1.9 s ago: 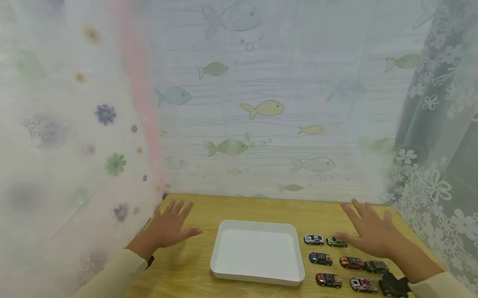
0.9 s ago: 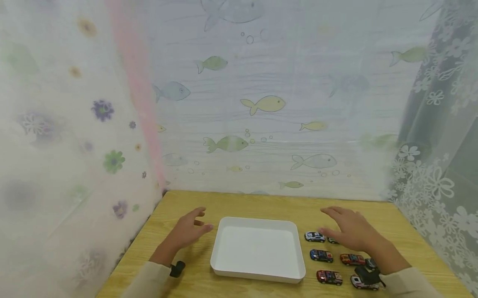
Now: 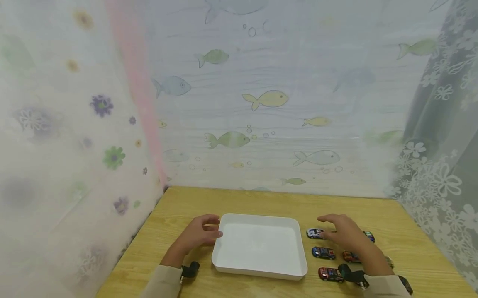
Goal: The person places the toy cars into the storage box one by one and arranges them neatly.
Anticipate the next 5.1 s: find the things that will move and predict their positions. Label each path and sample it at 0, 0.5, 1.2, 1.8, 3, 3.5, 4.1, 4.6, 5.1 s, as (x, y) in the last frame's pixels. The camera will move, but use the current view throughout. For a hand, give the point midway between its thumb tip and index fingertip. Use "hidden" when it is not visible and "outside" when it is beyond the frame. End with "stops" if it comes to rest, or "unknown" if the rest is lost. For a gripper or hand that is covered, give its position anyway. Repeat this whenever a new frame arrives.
white and navy toy car: (316, 233) (316, 233) (316, 233) (314, 230) (283, 226) (271, 226) (256, 229) (246, 231) (238, 231)
right hand: (315, 227) (314, 230) (315, 233) (313, 231) (283, 227) (270, 227) (256, 230) (246, 232) (238, 232)

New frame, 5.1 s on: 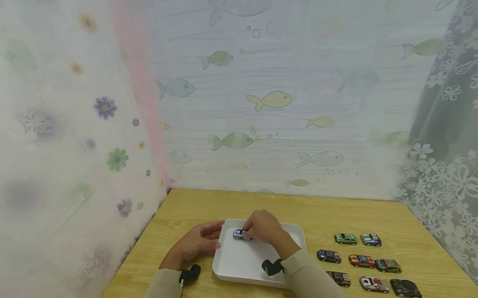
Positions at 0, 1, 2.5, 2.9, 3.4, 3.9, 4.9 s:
right hand: (242, 235) (239, 235) (298, 232) (316, 241) (325, 253) (328, 258) (330, 260)

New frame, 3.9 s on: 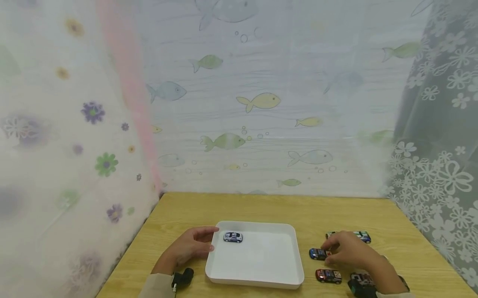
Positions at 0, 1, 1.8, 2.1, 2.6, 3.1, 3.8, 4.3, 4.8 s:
blue toy car with orange rear: (320, 254) (321, 256) (315, 250) (312, 245) (299, 241) (285, 238) (268, 241) (257, 243) (247, 246)
right hand: (321, 257) (322, 258) (317, 254) (313, 249) (300, 245) (286, 242) (269, 244) (259, 245) (248, 249)

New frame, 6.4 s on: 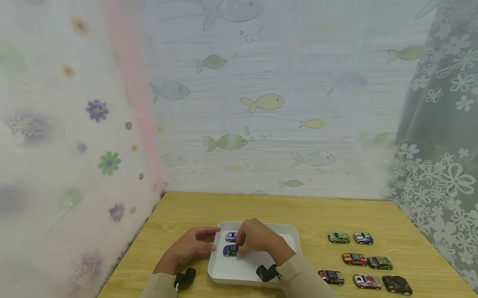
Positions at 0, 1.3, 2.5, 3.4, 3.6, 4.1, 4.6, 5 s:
red and dark toy car: (332, 276) (332, 276) (332, 276) (325, 267) stops
right hand: (235, 251) (249, 247) (313, 255) (322, 273) (321, 271) (322, 271) (328, 270) (329, 270)

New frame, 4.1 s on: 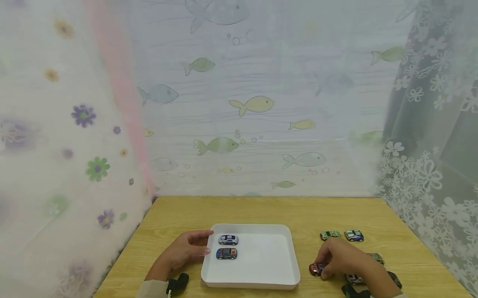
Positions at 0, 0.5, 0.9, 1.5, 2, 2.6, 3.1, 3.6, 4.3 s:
red and dark toy car: (320, 269) (321, 270) (321, 269) (313, 261) (304, 251) (287, 246) (274, 238) (260, 240) (238, 251)
right hand: (316, 272) (322, 271) (323, 271) (316, 265) (306, 255) (288, 249) (277, 242) (262, 242) (240, 254)

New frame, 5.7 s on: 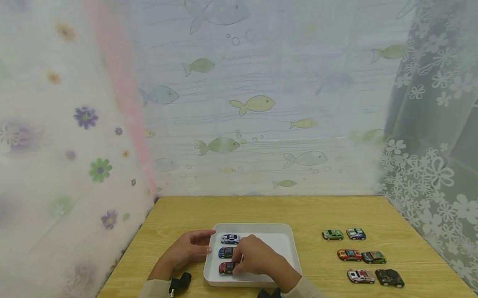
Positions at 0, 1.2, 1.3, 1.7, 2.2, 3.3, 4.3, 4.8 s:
right hand: (231, 269) (229, 270) (229, 270) (238, 260) (268, 245) (320, 227) (333, 233) (331, 232)

